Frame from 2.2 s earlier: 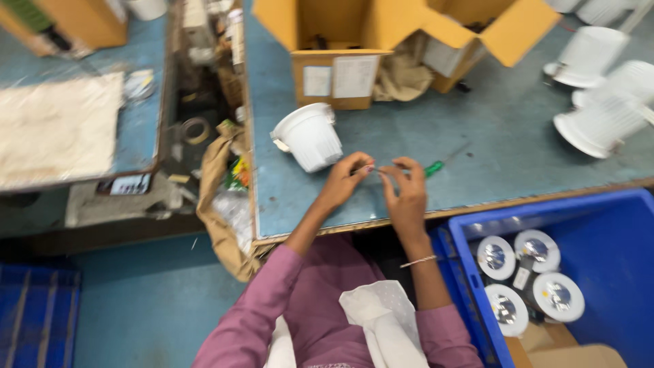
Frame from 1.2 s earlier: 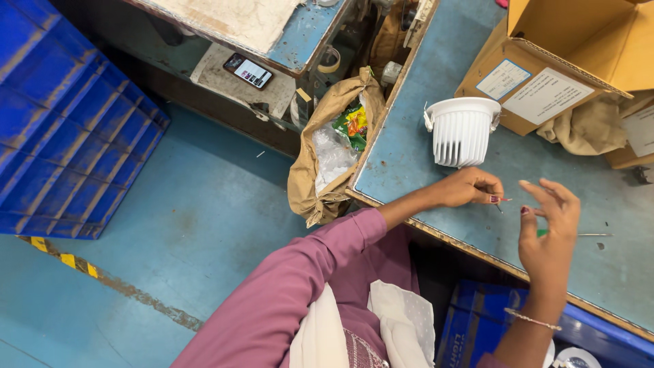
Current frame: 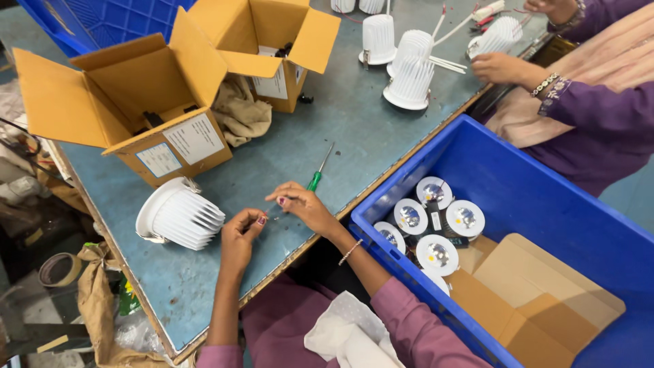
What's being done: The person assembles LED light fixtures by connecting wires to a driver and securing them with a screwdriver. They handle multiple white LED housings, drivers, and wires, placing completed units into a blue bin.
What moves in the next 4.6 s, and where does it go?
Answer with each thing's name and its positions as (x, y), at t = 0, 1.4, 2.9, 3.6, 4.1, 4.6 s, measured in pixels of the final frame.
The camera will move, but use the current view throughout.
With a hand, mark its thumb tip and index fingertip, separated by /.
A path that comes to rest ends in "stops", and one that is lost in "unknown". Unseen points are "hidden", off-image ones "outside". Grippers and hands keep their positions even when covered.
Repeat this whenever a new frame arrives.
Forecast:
right hand: (281, 201)/(270, 199) (276, 211)/(278, 210) (276, 211)/(273, 206) (278, 211)/(277, 210) (274, 214)/(269, 210) (279, 207)/(276, 205)

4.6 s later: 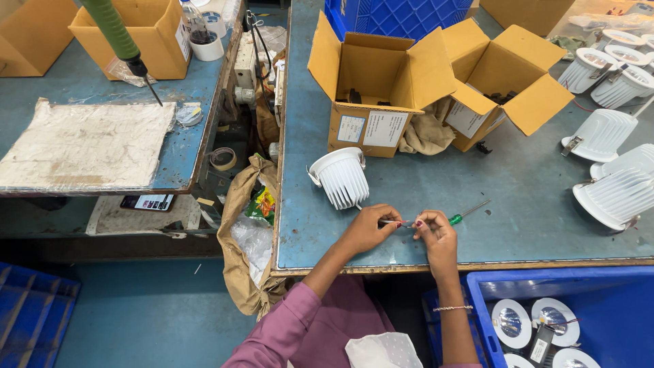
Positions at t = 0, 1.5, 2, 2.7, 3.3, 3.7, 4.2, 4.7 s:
white-sleeved lead wire: (394, 223) (385, 221) (375, 221) (385, 222) (370, 220) (383, 219) (394, 226) (392, 224)
left hand: (399, 225)/(399, 220) (367, 218)/(369, 213) (367, 210)/(365, 211) (378, 213)/(378, 215) (354, 210)/(352, 214) (354, 214)/(353, 211) (378, 227)/(380, 221) (391, 223)/(392, 219)
right hand: (417, 222)/(415, 219) (412, 229)/(412, 224) (413, 231)/(413, 233) (412, 236)/(413, 231) (407, 233)/(408, 235) (422, 228)/(423, 229) (418, 232)/(418, 228) (408, 228)/(410, 225)

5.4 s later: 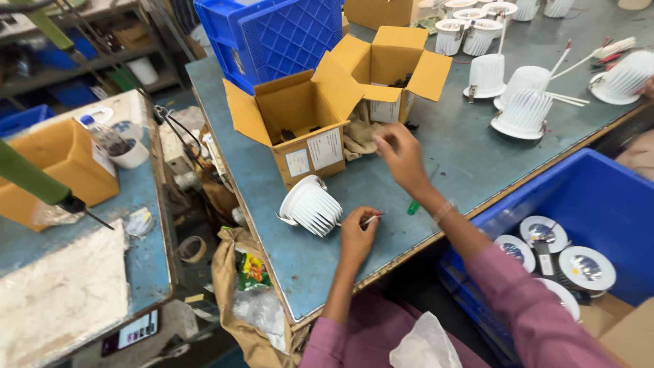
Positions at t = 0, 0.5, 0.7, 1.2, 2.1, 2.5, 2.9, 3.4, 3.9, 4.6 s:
black rectangular LED driver: hidden hidden hidden hidden (307, 100) (388, 90) (421, 215) (405, 232) (403, 233) (399, 234)
open cardboard box with two white labels: (299, 125) (299, 125) (302, 110) (289, 126) (292, 116) (301, 141) stops
white-sleeved lead wire: (371, 219) (372, 217) (367, 216) (359, 223) (369, 217) (370, 210) (364, 210) (367, 215) (366, 225) (364, 240)
left hand: (375, 217)/(375, 213) (379, 216)/(378, 215) (375, 214)/(374, 213) (371, 223)/(372, 214) (377, 219)/(376, 214) (373, 213)/(372, 213) (367, 212)/(365, 211) (373, 213)/(372, 209) (389, 229)/(388, 223) (372, 239)/(372, 234)
right hand: (373, 142)/(374, 142) (296, 139)/(306, 122) (301, 150)/(314, 125) (308, 162)/(311, 156) (302, 95)/(313, 69) (467, 99)/(464, 97) (453, 218)/(441, 205) (453, 236)/(409, 219) (375, 217)/(354, 198) (410, 239)/(401, 223)

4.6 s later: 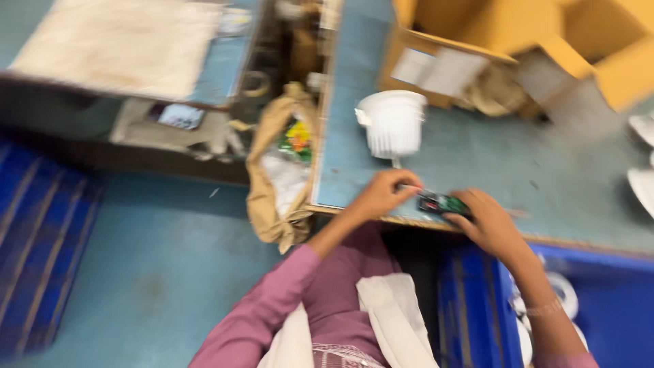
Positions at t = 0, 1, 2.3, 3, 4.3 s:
green-handled screwdriver: (470, 209) (526, 211) (503, 214) (497, 202) (483, 184)
white finned LED housing: (392, 124) (403, 133) stops
right hand: (451, 218)/(454, 198) (563, 194)/(526, 225) (524, 202)/(510, 226) (516, 185)/(504, 213) (499, 163)/(490, 194)

